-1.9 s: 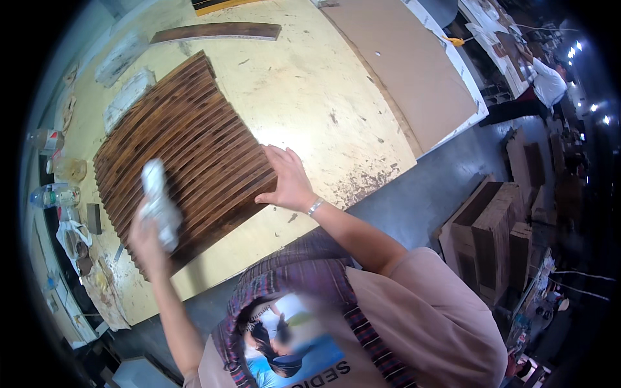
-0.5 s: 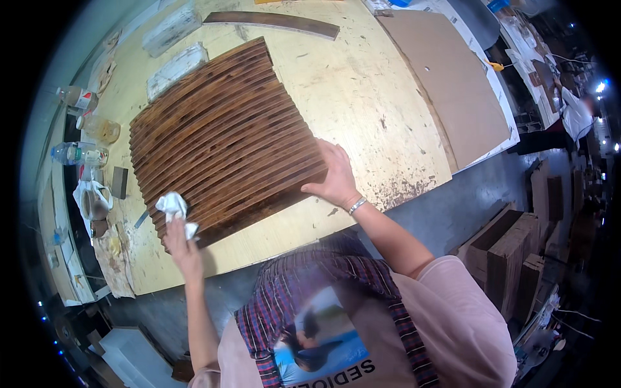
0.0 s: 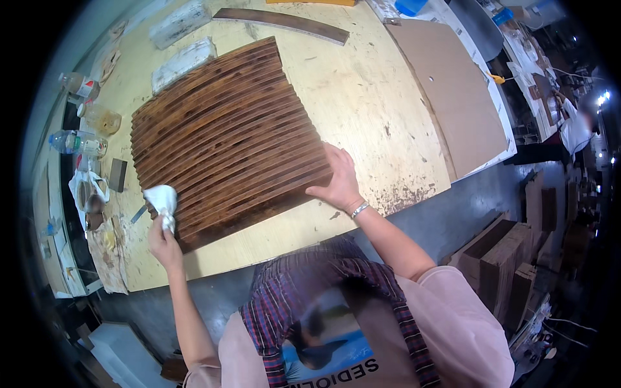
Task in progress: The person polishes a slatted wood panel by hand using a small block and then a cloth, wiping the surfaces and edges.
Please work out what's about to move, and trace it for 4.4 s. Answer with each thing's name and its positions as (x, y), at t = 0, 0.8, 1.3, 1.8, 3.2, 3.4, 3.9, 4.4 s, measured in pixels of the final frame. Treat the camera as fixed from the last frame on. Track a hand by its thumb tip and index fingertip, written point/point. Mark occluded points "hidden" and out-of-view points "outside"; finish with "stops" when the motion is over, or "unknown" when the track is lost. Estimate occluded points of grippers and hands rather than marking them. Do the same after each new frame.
white cloth: (162, 204) (212, 170) (214, 169) (212, 167) (156, 255) stops
thin metal scraper blade: (139, 213) (139, 213) (139, 213) (139, 213) (147, 205) (145, 204) (158, 176) (209, 192)
left hand: (169, 227)/(166, 215) (221, 195)/(211, 189) (221, 191)/(208, 185) (218, 186)/(209, 181) (139, 214)/(139, 210) (138, 210)/(140, 206) (153, 185)/(158, 175) (201, 193)/(208, 184)
right hand: (310, 189)/(325, 144) (310, 191)/(325, 144) (309, 190)/(326, 143) (310, 188)/(325, 142) (316, 184)/(328, 143) (315, 182)/(328, 142) (320, 179)/(329, 142) (314, 180)/(325, 143)

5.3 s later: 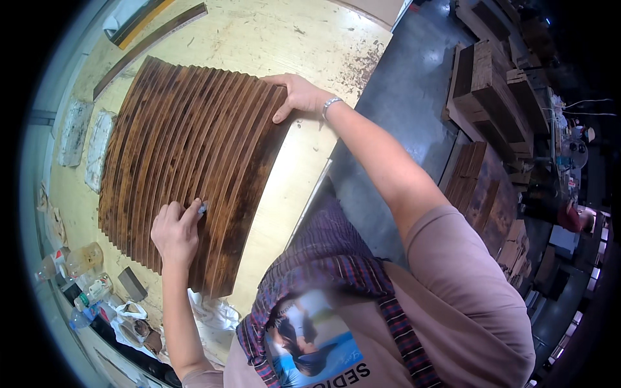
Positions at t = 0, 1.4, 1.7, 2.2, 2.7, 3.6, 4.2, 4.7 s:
thin metal scraper blade: (202, 209) (195, 235) (196, 232) (198, 230) (195, 237) (198, 227) stops
left hand: (195, 210)/(197, 198) (192, 238)/(191, 226) (191, 241)/(190, 229) (193, 236)/(192, 225) (191, 242)/(190, 230) (193, 237)/(191, 225) (195, 232)/(193, 220) (194, 228)/(194, 215)

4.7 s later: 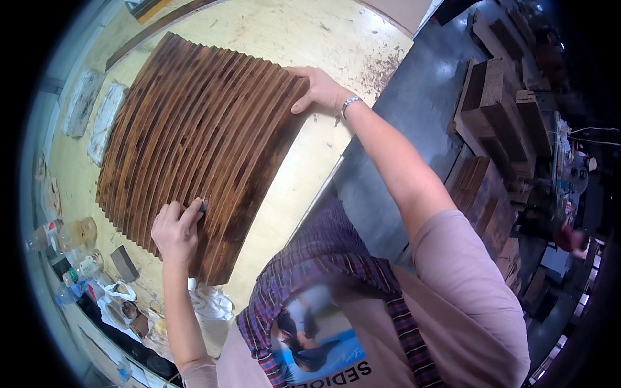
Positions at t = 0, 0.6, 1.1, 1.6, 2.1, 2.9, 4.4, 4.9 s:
thin metal scraper blade: (204, 206) (180, 262) (170, 293) (170, 293) (170, 293) (170, 293) hidden hidden
small yellow sponge block: hidden (161, 332) (161, 332) (161, 332) (161, 332) (157, 333) (188, 232) (193, 204)
small thin stick: hidden (147, 284) (204, 203) (206, 189) hidden hidden hidden hidden
left hand: (196, 211)/(199, 198) (151, 284)/(147, 279) (201, 211)/(195, 212) (209, 194)/(203, 195) (207, 195)/(206, 196) (163, 326)/(151, 330) (179, 233)/(189, 215) (180, 213)/(191, 191)
right hand: (292, 113)/(281, 75) (294, 109)/(279, 74) (299, 107)/(283, 71) (301, 108)/(284, 72) (300, 104)/(285, 72) (304, 103)/(288, 70) (293, 108)/(280, 74) (292, 110)/(279, 74)

